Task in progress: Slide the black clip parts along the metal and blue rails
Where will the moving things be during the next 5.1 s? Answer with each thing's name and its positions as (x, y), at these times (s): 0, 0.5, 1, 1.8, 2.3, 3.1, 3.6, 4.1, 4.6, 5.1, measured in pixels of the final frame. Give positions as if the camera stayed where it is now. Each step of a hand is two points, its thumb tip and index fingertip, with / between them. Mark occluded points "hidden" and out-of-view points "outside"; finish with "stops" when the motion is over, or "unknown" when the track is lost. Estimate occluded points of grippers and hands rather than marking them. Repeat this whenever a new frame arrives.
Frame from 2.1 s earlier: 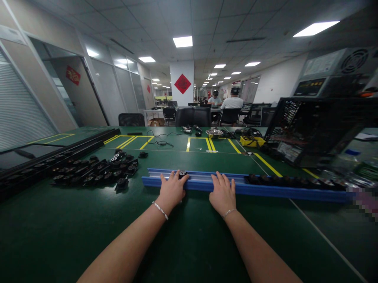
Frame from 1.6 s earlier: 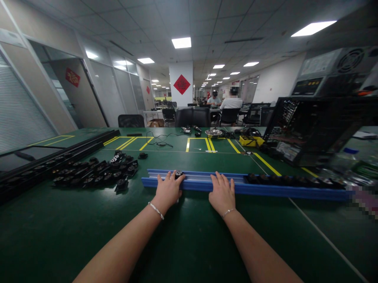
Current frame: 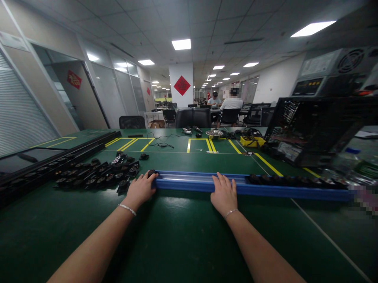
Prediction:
black plastic clip: (152, 173) (149, 172) (149, 173) (133, 180) (126, 178) stops
black plastic clip: (251, 178) (251, 178) (251, 178) (251, 178) (251, 178) (250, 178) (250, 178) (245, 177) (239, 177) (234, 176)
left hand: (154, 187)/(157, 175) (151, 187)/(155, 175) (151, 186)/(155, 174) (137, 188)/(139, 182) (133, 182)/(133, 177) (185, 182)/(183, 174) (185, 182)/(183, 176) stops

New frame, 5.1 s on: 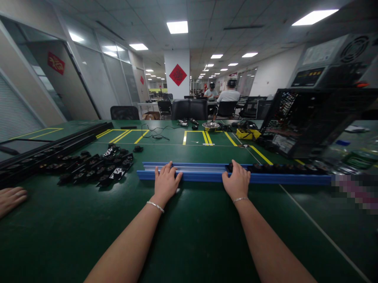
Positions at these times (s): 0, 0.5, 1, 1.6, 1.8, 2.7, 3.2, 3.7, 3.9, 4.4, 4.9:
black plastic clip: (230, 167) (224, 166) (223, 167) (217, 167) (215, 167) (208, 167) (205, 167) (203, 166) (203, 167) (197, 166) (193, 166)
right hand: (227, 172)/(232, 161) (221, 173)/(224, 161) (221, 173)/(226, 164) (216, 174)/(219, 166) (215, 175)/(218, 165) (214, 180)/(212, 166) (214, 179)/(209, 166) (215, 182)/(207, 166) (215, 181)/(210, 166) (217, 180)/(212, 167) unknown

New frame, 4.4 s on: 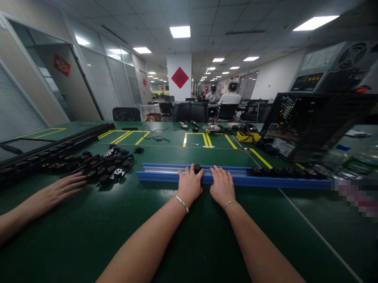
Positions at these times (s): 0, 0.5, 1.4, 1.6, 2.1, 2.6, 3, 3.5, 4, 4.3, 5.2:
black plastic clip: (197, 168) (193, 168) (181, 168) (178, 167) (173, 167) (167, 168) (164, 168) (160, 167) (154, 167) (151, 167) (142, 167)

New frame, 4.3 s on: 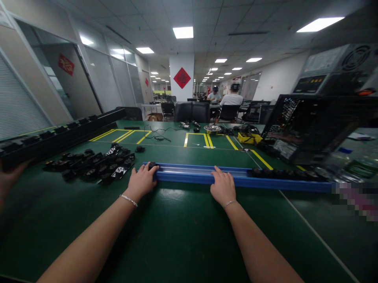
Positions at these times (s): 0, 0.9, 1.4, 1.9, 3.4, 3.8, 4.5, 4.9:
black plastic clip: (152, 166) (143, 166) (143, 167) (143, 166) (143, 167) (143, 167) (125, 172) (123, 172)
left hand: (154, 180)/(158, 166) (146, 179)/(149, 166) (146, 179)/(149, 167) (146, 179)/(149, 167) (146, 179)/(149, 167) (146, 179)/(149, 167) (132, 180)/(130, 170) (128, 180)/(128, 171)

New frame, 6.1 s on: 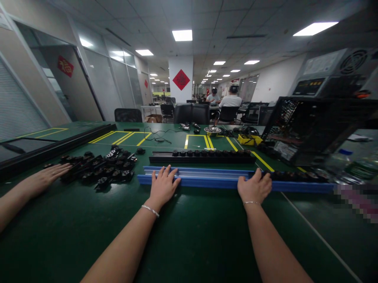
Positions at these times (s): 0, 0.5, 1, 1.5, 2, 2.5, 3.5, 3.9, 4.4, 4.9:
black plastic clip: (252, 175) (247, 174) (243, 174) (241, 174) (236, 174) (234, 173) (229, 173) (228, 173) (222, 173) (218, 173)
right hand: (243, 177)/(258, 169) (243, 177)/(252, 170) (240, 177)/(247, 170) (239, 177)/(244, 170) (236, 176)/(240, 170) (233, 177)/(237, 171) (227, 176)/(232, 170) (223, 176)/(229, 170) (218, 178)/(224, 169) (214, 179)/(219, 169)

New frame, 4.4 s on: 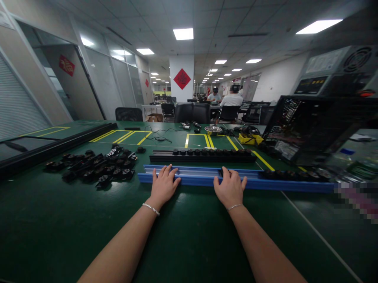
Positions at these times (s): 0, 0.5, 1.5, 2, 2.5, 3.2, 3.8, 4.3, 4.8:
black plastic clip: (221, 172) (217, 172) (210, 172) (202, 171) (199, 171) (197, 170) (188, 170) (182, 170) (175, 169)
right hand: (218, 177)/(224, 168) (213, 178)/(219, 168) (211, 178)/(213, 174) (202, 181)/(207, 172) (201, 183)/(203, 172) stops

